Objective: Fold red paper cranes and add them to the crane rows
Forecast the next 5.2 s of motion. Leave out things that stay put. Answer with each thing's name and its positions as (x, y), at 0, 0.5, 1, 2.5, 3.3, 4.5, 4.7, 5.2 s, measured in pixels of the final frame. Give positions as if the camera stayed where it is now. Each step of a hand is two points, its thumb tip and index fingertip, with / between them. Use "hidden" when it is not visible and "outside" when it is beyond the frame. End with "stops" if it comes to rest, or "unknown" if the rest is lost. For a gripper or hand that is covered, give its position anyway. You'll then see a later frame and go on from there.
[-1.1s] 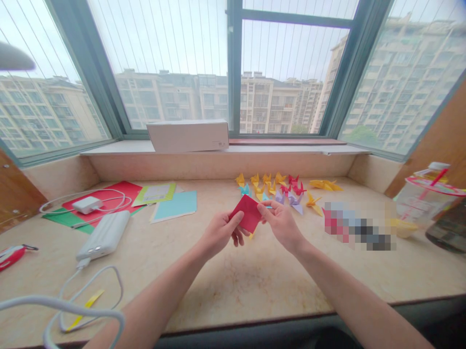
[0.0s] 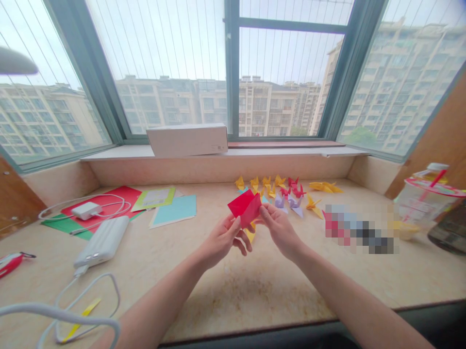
red origami paper: (245, 207) (255, 242) (249, 234) (260, 241) (251, 230) (251, 222) (252, 220) (242, 231)
left hand: (246, 218)/(251, 221) (255, 236)/(256, 241) (241, 214)/(244, 228) (257, 232)/(255, 241) (247, 217)/(245, 227) (252, 226)/(255, 231) (249, 222)/(252, 227) (247, 216)/(252, 228)
right hand: (260, 207)/(251, 211) (251, 223)/(250, 205) (263, 215)/(264, 217) (254, 216)/(250, 219) (261, 218)/(256, 217) (255, 215)/(261, 192) (254, 219)/(254, 208) (256, 226)/(243, 216)

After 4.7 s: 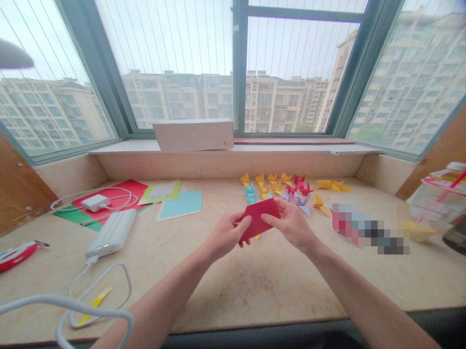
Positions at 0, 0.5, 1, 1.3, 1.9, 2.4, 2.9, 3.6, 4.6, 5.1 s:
red origami paper: (259, 217) (250, 228) (248, 232) (247, 224) (261, 235) (262, 231) (250, 217) (256, 221) (254, 225) (258, 220)
left hand: (257, 219)/(259, 224) (255, 213)/(259, 225) (250, 211)/(253, 221) (247, 208)/(247, 213) (265, 227)/(263, 239) (262, 223)/(263, 233) (248, 211)/(241, 208) (257, 217)/(251, 220) (258, 218)/(252, 219) (257, 220)/(252, 207)
right hand: (261, 216)/(261, 204) (263, 223)/(250, 213) (265, 227)/(249, 224) (261, 215)/(260, 211) (267, 208)/(265, 213) (273, 202)/(262, 207) (253, 223)/(247, 213) (255, 225)/(251, 210) (255, 229)/(250, 208) (259, 225)/(254, 206)

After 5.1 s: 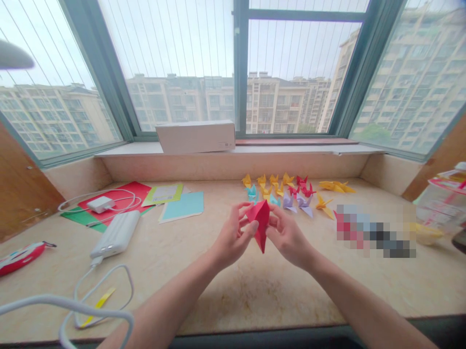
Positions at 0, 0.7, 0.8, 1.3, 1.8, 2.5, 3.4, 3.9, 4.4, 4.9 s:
red origami paper: (260, 221) (257, 228) (259, 227) (268, 225) (261, 219) (257, 204) (248, 210) (252, 209) (258, 205) (258, 203)
left hand: (258, 221)/(253, 208) (253, 225)/(256, 202) (251, 227)/(258, 203) (265, 244)/(273, 214) (256, 221)/(250, 199) (242, 203)/(252, 215) (245, 206)/(238, 196) (247, 212)/(249, 197) (252, 217)/(253, 196) (254, 219)/(259, 210)
right hand: (260, 226)/(255, 207) (263, 220)/(260, 208) (264, 219)/(262, 206) (270, 214)/(278, 200) (270, 209)/(264, 205) (272, 216)/(264, 210) (259, 227)/(251, 219) (260, 224)/(253, 222) (266, 218)/(265, 216) (265, 220)/(265, 209)

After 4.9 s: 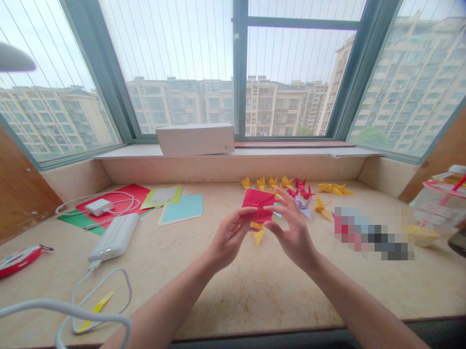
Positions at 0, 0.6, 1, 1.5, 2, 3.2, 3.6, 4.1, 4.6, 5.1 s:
red origami paper: (258, 207) (261, 209) (259, 210) (265, 212) (263, 209) (262, 214) (261, 215) (266, 222) (266, 224) (258, 227)
left hand: (253, 222)/(259, 213) (256, 228)/(262, 226) (254, 223)/(259, 224) (258, 225)/(257, 226) (256, 224)/(256, 224) (261, 223)/(261, 225) (260, 222)/(259, 225) (258, 220)/(254, 216) stops
right hand: (265, 223)/(264, 212) (267, 225)/(265, 224) (265, 227)/(262, 223) (269, 217)/(268, 221) (271, 221)/(264, 219) (267, 217)/(277, 196) (266, 219)/(268, 206) (266, 216)/(266, 203) (266, 219)/(268, 204) (264, 224)/(262, 219)

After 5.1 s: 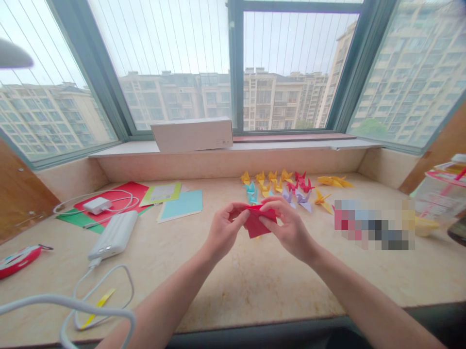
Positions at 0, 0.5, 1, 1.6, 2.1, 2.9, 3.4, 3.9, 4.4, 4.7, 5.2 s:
red origami paper: (258, 221) (265, 217) (267, 219) (264, 215) (264, 217) (262, 220) (256, 216) (259, 218) (261, 213) stops
left hand: (252, 211)/(251, 210) (254, 213)/(254, 213) (257, 215)/(252, 213) (255, 212)/(254, 214) (257, 214)/(259, 218) (257, 220)/(263, 217) (250, 212)/(254, 210) (254, 217)/(254, 211) (253, 212)/(247, 203) (250, 209)/(257, 223) (257, 214)/(257, 226)
right hand: (263, 218)/(261, 213) (269, 213)/(265, 217) (272, 210)/(270, 212) (267, 207)/(267, 195) (267, 208)/(267, 201) (266, 208)/(267, 204) (264, 214)/(264, 199) (261, 216)/(263, 199) (265, 209)/(269, 196) (267, 207)/(269, 197) (269, 205)/(270, 194)

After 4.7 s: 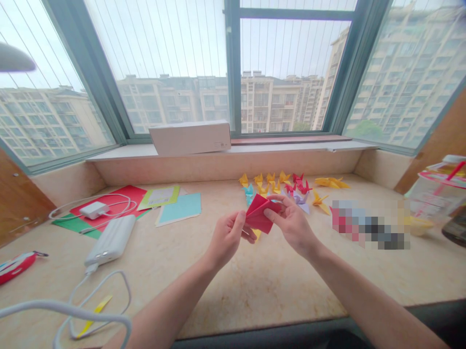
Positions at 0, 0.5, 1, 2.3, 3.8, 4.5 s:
red origami paper: (261, 213) (262, 213) (253, 214) (255, 216) (251, 215) (251, 209)
left hand: (248, 211)/(256, 225) (255, 216)/(255, 228) (254, 215)/(257, 218) (254, 217)/(258, 219) (256, 215)/(258, 217) (243, 208)/(247, 204)
right hand: (265, 209)/(267, 198) (267, 207)/(268, 195) (264, 210)/(264, 205) (267, 211)/(270, 209) (258, 216)/(255, 212) (261, 216)/(259, 211)

